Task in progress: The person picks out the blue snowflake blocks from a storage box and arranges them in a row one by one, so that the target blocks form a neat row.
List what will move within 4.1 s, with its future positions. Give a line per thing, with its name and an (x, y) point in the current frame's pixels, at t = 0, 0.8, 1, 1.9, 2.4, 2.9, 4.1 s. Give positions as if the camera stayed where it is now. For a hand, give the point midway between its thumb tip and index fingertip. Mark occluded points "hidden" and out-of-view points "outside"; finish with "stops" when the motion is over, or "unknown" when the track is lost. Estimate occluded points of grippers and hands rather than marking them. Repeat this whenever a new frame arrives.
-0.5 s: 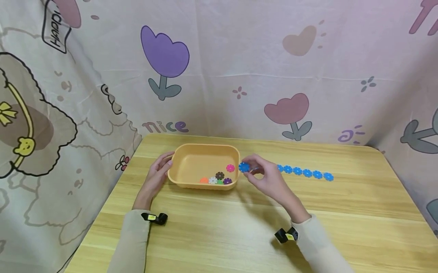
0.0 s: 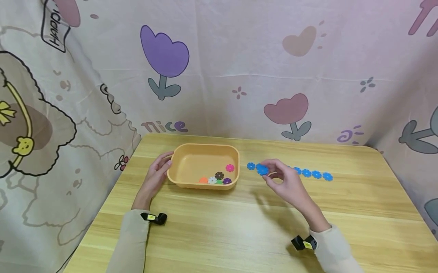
blue snowflake block: (263, 171) (296, 162) (304, 161) (334, 167) (342, 175) (341, 178) (338, 178)
right hand: (259, 172) (292, 164) (303, 162) (333, 169) (342, 176) (339, 178) (339, 178)

